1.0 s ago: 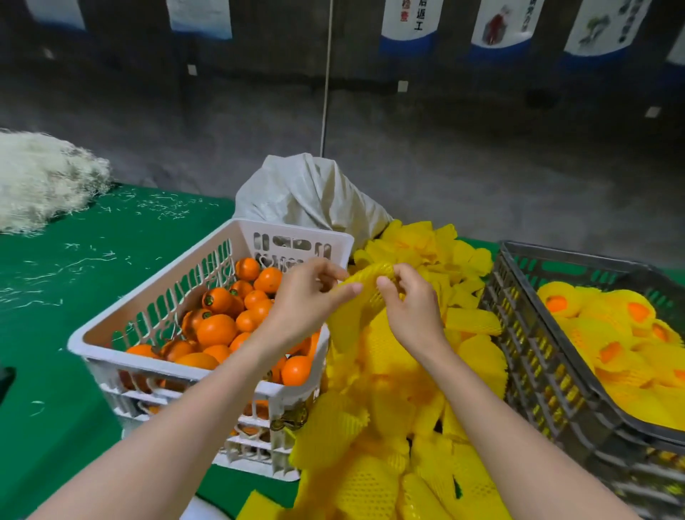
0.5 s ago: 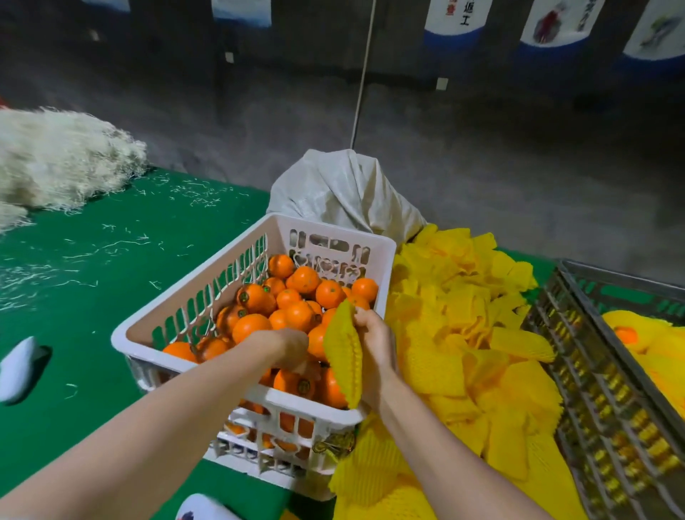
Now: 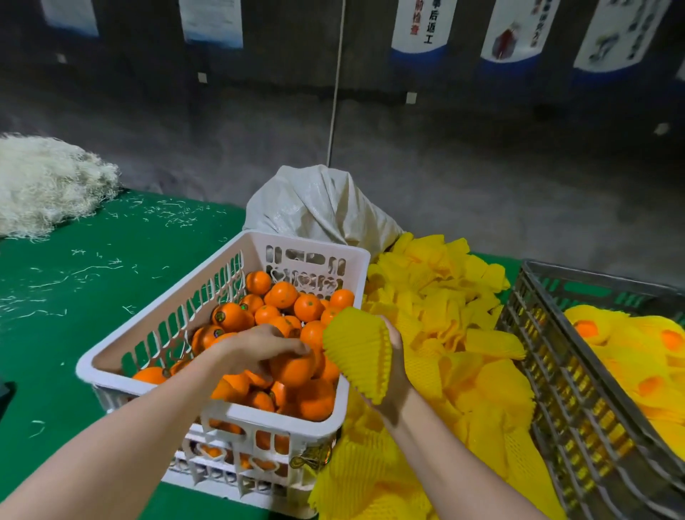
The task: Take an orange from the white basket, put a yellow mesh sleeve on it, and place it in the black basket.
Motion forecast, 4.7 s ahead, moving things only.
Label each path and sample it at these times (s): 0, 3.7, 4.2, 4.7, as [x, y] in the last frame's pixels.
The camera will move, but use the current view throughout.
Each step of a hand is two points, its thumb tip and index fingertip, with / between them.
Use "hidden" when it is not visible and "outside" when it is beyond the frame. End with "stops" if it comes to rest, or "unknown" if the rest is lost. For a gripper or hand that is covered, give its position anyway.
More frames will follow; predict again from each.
yellow mesh sleeve: [359, 352] [458, 386] [465, 371] [597, 357]
orange: [292, 366] [467, 387] [476, 371] [616, 359]
left hand: [309, 352]/[296, 351] [471, 343]/[478, 363] [466, 332]/[475, 338] [559, 313]/[590, 324]

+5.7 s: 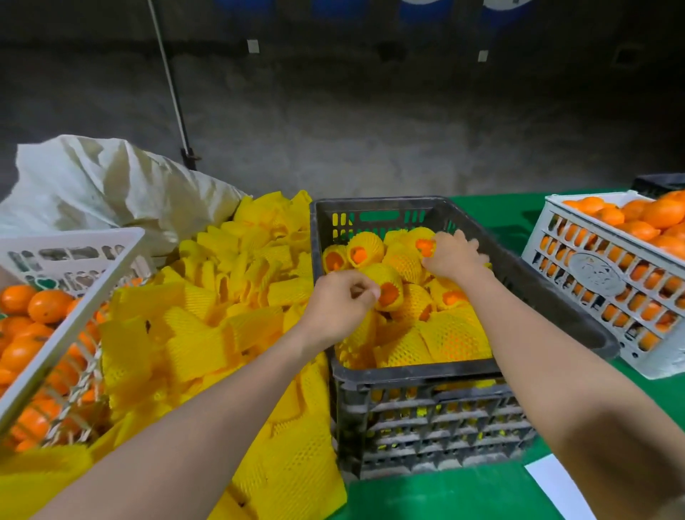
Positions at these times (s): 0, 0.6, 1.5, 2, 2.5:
yellow mesh sleeve: [471, 261] [419, 258] stops
yellow mesh sleeve: hidden [297, 335] [58, 329] outside outside
orange: hidden hidden outside outside [10, 316]
left hand: [376, 284]/[380, 293] [123, 320]/[134, 322] outside unknown
right hand: [427, 257]/[437, 240] [272, 386]/[271, 341] [8, 335]/[11, 332] outside outside

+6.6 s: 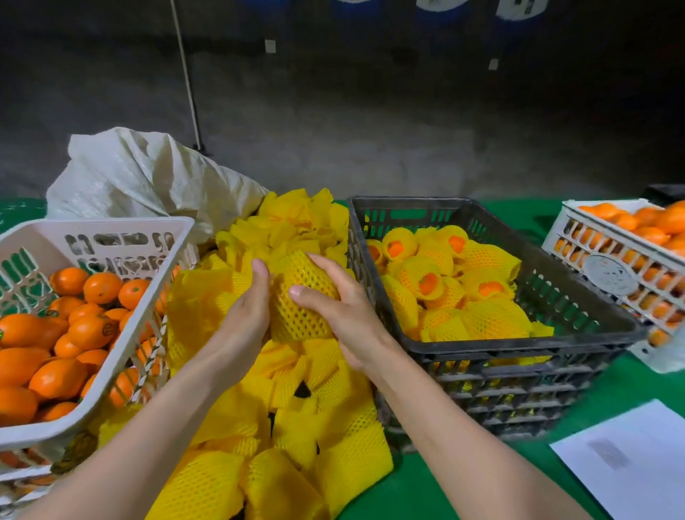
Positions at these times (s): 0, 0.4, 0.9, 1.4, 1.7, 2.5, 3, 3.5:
yellow mesh sleeve: [301, 297] [457, 230] [444, 259] stops
orange: [301, 297] [454, 232] [448, 245] [441, 260] stops
yellow mesh sleeve: hidden hidden hidden [253, 329] [231, 315] [15, 342] [44, 336] [79, 362]
orange: hidden hidden hidden hidden hidden outside outside [79, 301]
left hand: [267, 252]/[295, 270] [403, 270]/[413, 271] [381, 257]/[397, 261] [154, 283]/[177, 284] [89, 297]/[96, 289] outside outside/[17, 330] [63, 290]/[113, 289]
right hand: [287, 286]/[297, 252] [428, 231]/[458, 216] [414, 223]/[422, 201] [254, 331]/[278, 330] [245, 307]/[250, 308] [36, 306]/[55, 308] [66, 299]/[66, 301] [78, 316]/[64, 310]

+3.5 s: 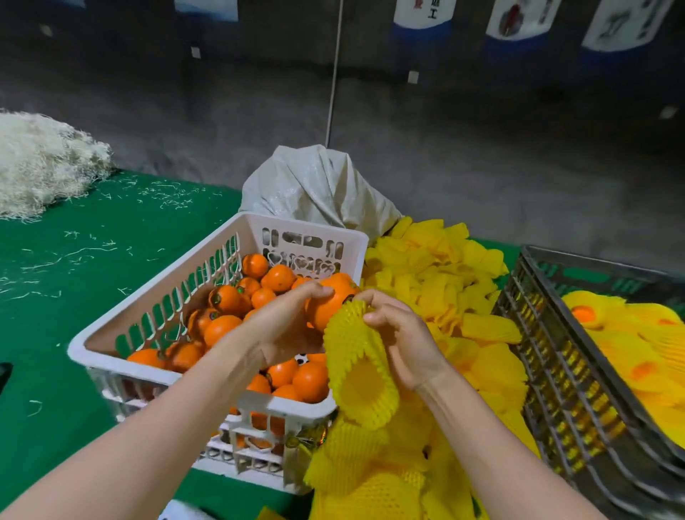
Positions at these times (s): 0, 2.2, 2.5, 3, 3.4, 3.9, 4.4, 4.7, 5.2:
yellow mesh sleeve: [359, 365] [456, 341] [459, 341] [454, 340] [458, 348] [462, 356] [459, 370] [453, 363] [525, 327]
orange: [332, 301] [445, 336] [448, 334] [448, 338] [455, 345] [462, 355] [459, 366] [453, 359] [527, 320]
left hand: [337, 293]/[346, 295] [453, 284]/[433, 288] [447, 284]/[439, 333] [429, 292]/[439, 323] [450, 297]/[455, 327] [478, 314]/[482, 330] [499, 327]/[499, 346] [473, 316]/[470, 327] [472, 293]/[488, 304]
right hand: [362, 323]/[350, 313] [497, 308]/[483, 324] [498, 323]/[473, 327] [495, 323]/[466, 310] [494, 324]/[471, 327] [494, 329]/[478, 337] [496, 326]/[474, 336] [504, 334]/[487, 311] [544, 324]/[567, 286]

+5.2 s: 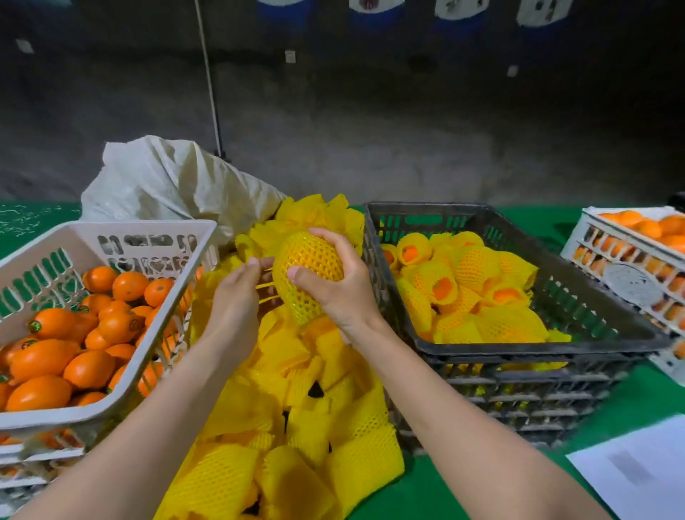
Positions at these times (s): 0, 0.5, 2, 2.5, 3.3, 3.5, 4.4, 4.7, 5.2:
yellow mesh sleeve: [307, 274] [468, 270] [476, 293] stops
orange: [308, 268] [469, 271] [475, 294] stops
yellow mesh sleeve: hidden hidden [274, 327] [180, 327] [84, 336] [86, 335] [146, 332] [205, 316] [183, 336]
orange: hidden hidden hidden hidden [37, 361] [47, 351] [131, 280] [169, 293] [190, 312]
left hand: [255, 254]/[281, 261] [424, 277]/[431, 282] [271, 326]/[264, 305] [180, 313]/[186, 295] [62, 363]/[45, 365] [58, 355]/[70, 341] [124, 281]/[149, 261] [181, 306]/[198, 277] [177, 282]/[219, 292]
right hand: [282, 267]/[306, 229] [453, 285]/[475, 253] [280, 313]/[283, 289] [188, 302]/[192, 276] [101, 289]/[90, 289] [97, 287]/[85, 290] [139, 291]/[120, 292] [209, 267]/[207, 262] [206, 276]/[215, 293]

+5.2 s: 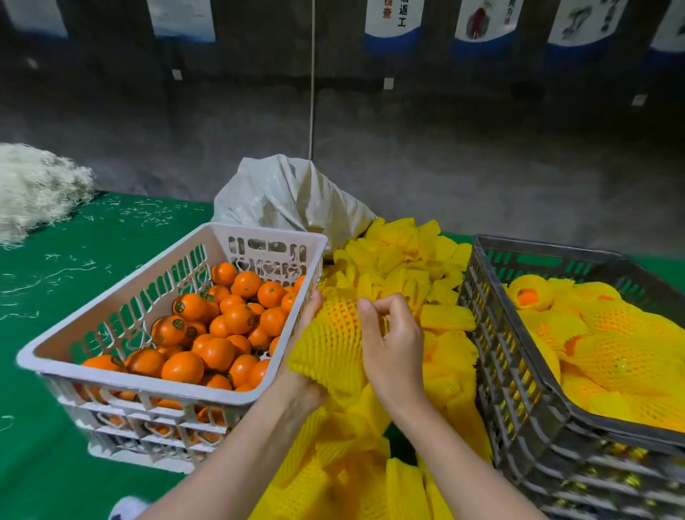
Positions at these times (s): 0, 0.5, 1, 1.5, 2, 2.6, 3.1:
yellow mesh sleeve: [330, 348] [363, 343] [359, 340] [367, 338] [383, 328] [559, 294] [572, 339]
orange: [337, 327] [353, 340] [358, 339] [368, 336] [384, 324] [563, 293] [575, 340]
left hand: [326, 296]/[357, 311] [337, 304]/[373, 313] [341, 299]/[371, 315] [343, 292]/[376, 307] [362, 292]/[376, 302] [486, 305]/[501, 316] [523, 334]/[542, 333]
right hand: [362, 297]/[366, 314] [374, 290]/[386, 320] [379, 299]/[373, 325] [396, 298]/[360, 304] [356, 353]/[389, 286] [516, 312]/[577, 268] [550, 367]/[562, 326]

